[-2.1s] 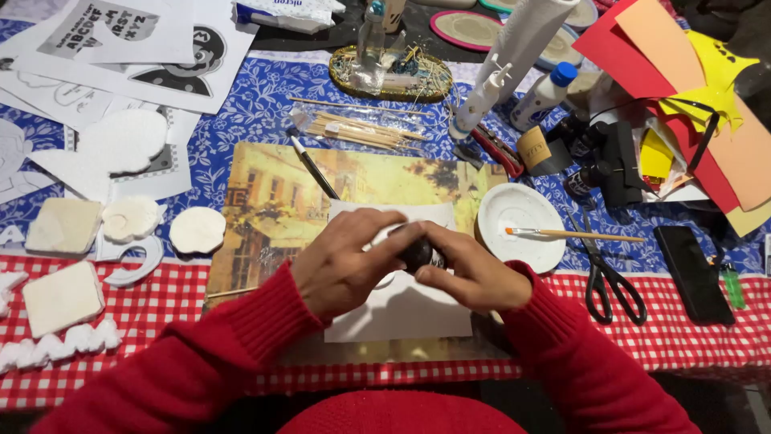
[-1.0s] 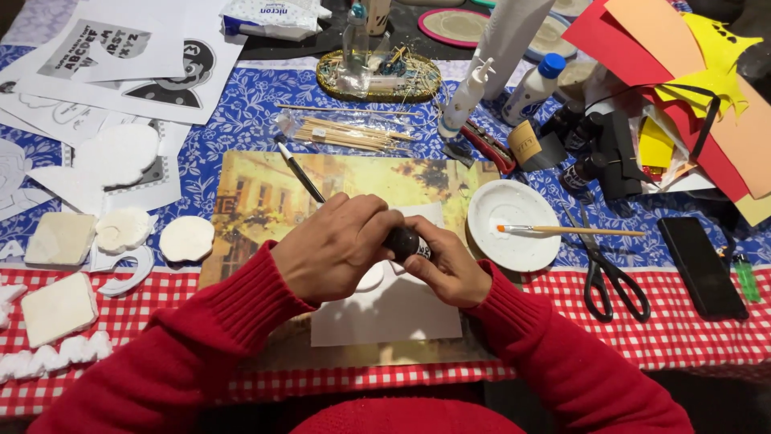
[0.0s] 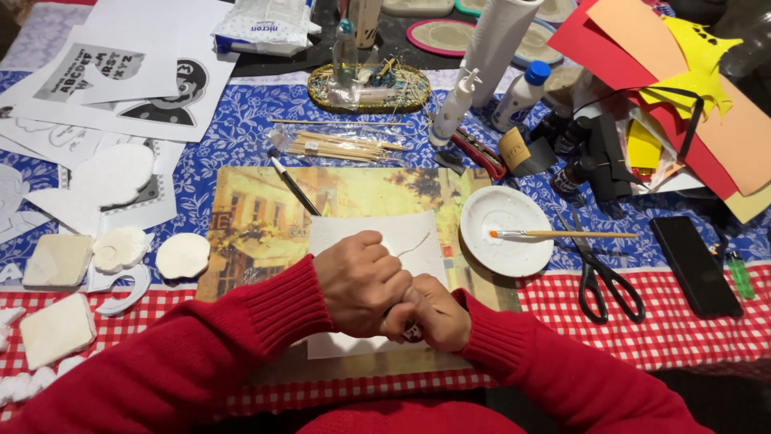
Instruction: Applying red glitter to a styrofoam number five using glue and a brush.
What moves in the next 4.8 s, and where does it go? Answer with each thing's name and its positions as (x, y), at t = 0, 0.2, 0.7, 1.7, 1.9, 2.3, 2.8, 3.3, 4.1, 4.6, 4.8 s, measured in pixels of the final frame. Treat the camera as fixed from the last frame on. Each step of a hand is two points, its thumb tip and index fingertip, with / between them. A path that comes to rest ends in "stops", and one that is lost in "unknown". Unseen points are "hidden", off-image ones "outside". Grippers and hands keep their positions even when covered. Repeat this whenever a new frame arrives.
small dark glitter bottle: (411, 325) (407, 297) (400, 276) (414, 236) (410, 237) (411, 236) (416, 231) (420, 229) (419, 232) (415, 236) (412, 235)
black bottle cap: hidden hidden (380, 181) (402, 180) stops
left hand: (412, 299)/(378, 291) (379, 252)/(348, 276) (386, 193)/(371, 176) (424, 425)/(386, 410) (419, 397)/(378, 400) (412, 405)/(434, 379) (411, 415)/(425, 393) stops
right hand: (410, 293)/(398, 336) (423, 281)/(390, 293) (428, 270)/(390, 265) (414, 253)/(418, 209) (409, 256)/(413, 209) (409, 258)/(408, 221) (415, 249)/(416, 213) (417, 248)/(425, 200) (415, 251)/(421, 208) (414, 250)/(417, 216) (413, 252)/(416, 210)

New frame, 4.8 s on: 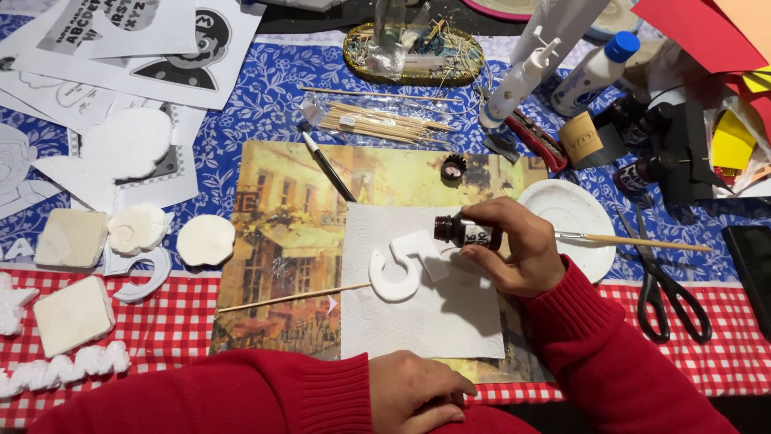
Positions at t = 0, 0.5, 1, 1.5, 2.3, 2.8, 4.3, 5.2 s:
small dark glitter bottle: (467, 231) (472, 228) (483, 233) (481, 238) (478, 241) (486, 232) (468, 226) (456, 233)
right hand: (467, 250)/(475, 204) (467, 249)/(475, 209) (483, 251)/(487, 215) (488, 252)/(490, 214) (478, 258)/(482, 219) (488, 246)/(495, 207) (464, 238)/(475, 204) (454, 246)/(462, 214)

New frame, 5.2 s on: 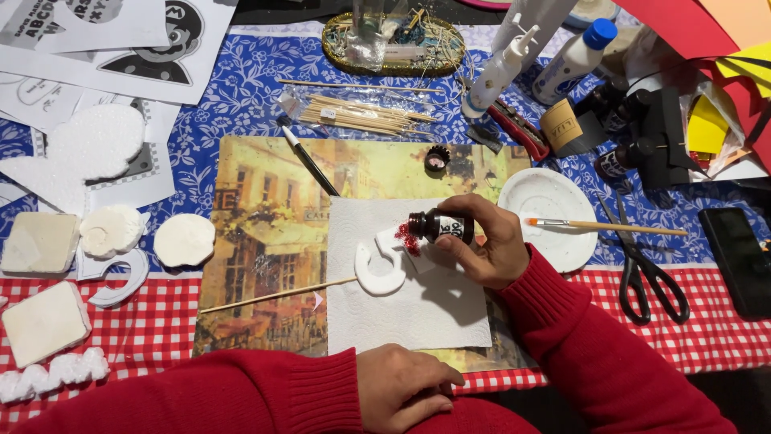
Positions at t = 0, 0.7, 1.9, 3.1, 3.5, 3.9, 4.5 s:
small dark glitter bottle: (441, 225) (437, 226) (428, 231) (424, 243) (436, 243) (437, 247) (435, 241)
right hand: (439, 239)/(446, 207) (435, 239)/(440, 206) (424, 243)/(428, 211) (422, 257)/(422, 220) (434, 255)/(432, 222) (438, 258)/(435, 224) (436, 249)/(435, 218)

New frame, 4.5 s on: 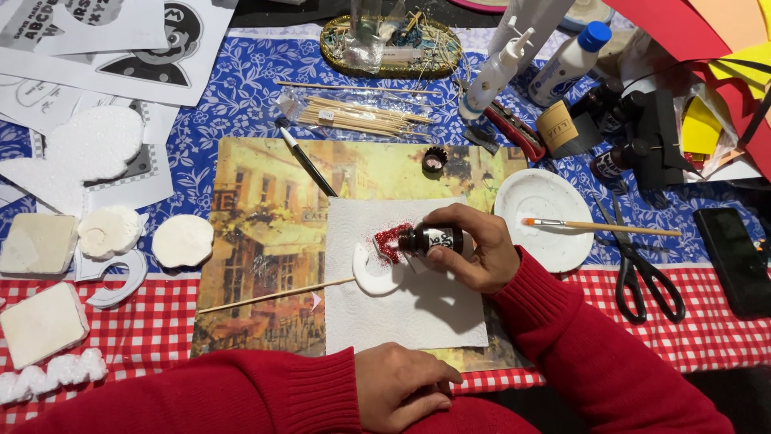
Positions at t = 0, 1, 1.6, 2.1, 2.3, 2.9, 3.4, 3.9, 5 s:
small dark glitter bottle: (432, 241) (440, 232) (453, 229) (460, 230) (460, 230) (458, 224) (455, 224) (450, 219) (465, 199)
left hand: (442, 406)/(454, 384) (443, 406)/(454, 383) (442, 405)/(455, 384) (443, 406)/(454, 385) (443, 406)/(453, 385) (442, 406)/(455, 384) (442, 407)/(454, 384) (444, 407)/(454, 384) (390, 317)/(385, 301)
right hand: (433, 249)/(432, 219) (442, 242)/(442, 211) (454, 236)/(453, 207) (461, 238)/(459, 213) (461, 237)/(458, 210) (455, 231)/(457, 206) (452, 232)/(452, 206) (449, 225)/(450, 199) (468, 225)/(466, 180)

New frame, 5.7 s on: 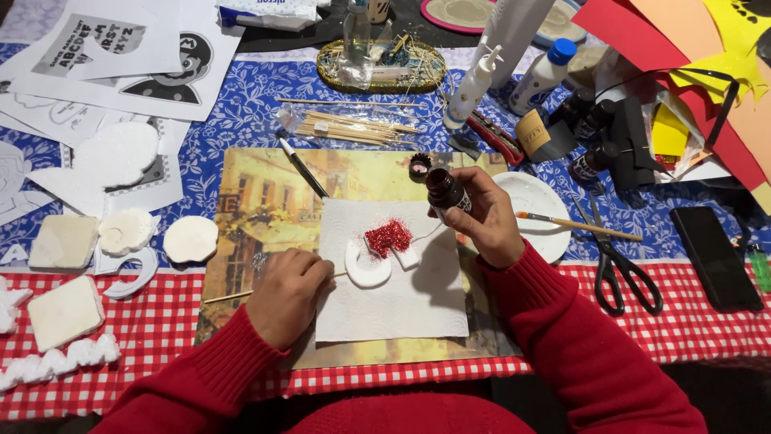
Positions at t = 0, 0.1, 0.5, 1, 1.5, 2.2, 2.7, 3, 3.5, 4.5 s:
small dark glitter bottle: (447, 193) (448, 193) (451, 191) (453, 192) (459, 185) (463, 178) (465, 167) (451, 175) (453, 168) (449, 168)
styrofoam number five on a skewer: (378, 253) (378, 253) (380, 255) (379, 258) (381, 259) (380, 262) (385, 251) (389, 243) (412, 226) (420, 222)
left hand: (333, 284)/(328, 272) (331, 280)/(328, 276) (326, 278)/(324, 271) (326, 280)/(325, 274) (327, 279)/(325, 273) (325, 284)/(325, 279) (328, 281)/(325, 276) (333, 280)/(335, 275) (350, 267)/(347, 260) (379, 265)/(392, 262)
right hand: (450, 212)/(445, 177) (449, 213)/(444, 178) (453, 209)/(449, 176) (453, 208)/(451, 175) (463, 204)/(454, 171) (471, 197)/(464, 163) (455, 186)/(467, 151) (441, 189)/(460, 162) (434, 182)/(469, 149) (595, 234)/(579, 235)

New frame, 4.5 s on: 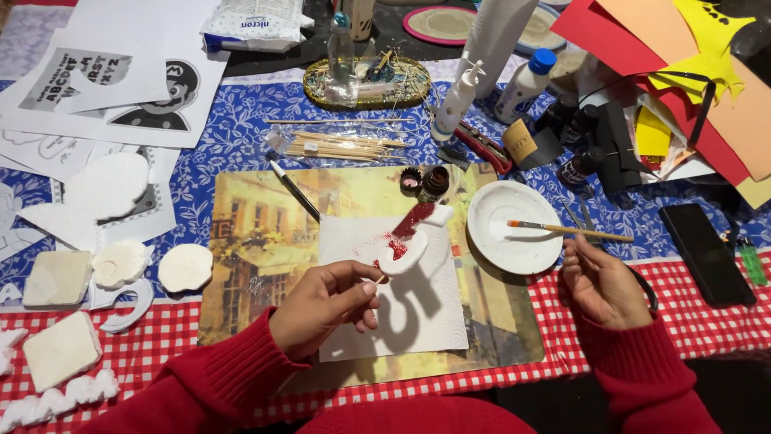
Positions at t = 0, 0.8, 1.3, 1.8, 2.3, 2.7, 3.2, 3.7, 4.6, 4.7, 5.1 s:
styrofoam number five on a skewer: (408, 240) (408, 255) (403, 259) (401, 256) (397, 250) (401, 248) (392, 248) (401, 255) (391, 260) (393, 262) (396, 270)
wooden-handled paintbrush: (569, 230) (569, 226) (618, 195) (590, 198) (611, 245) (595, 239) (592, 239) (588, 220) (566, 249) (567, 247) (581, 226)
left hand: (369, 288)/(382, 282) (377, 312)/(384, 302) (378, 314)/(393, 290) (377, 314)/(390, 293) (373, 308)/(384, 286) (377, 303)/(385, 290) (375, 294)/(383, 282) (381, 306)/(380, 308) (374, 300)/(386, 297) (377, 304)/(385, 301) (381, 315)/(386, 312)
right hand: (585, 237)/(570, 239) (578, 220)/(572, 223) (589, 198)/(584, 206) (565, 203)/(565, 209) (593, 247)/(591, 238) (596, 226)/(588, 235) (580, 232)/(572, 229) (548, 227)/(543, 226) (516, 271)/(512, 259) (522, 273)/(517, 257) (530, 255)/(522, 246)

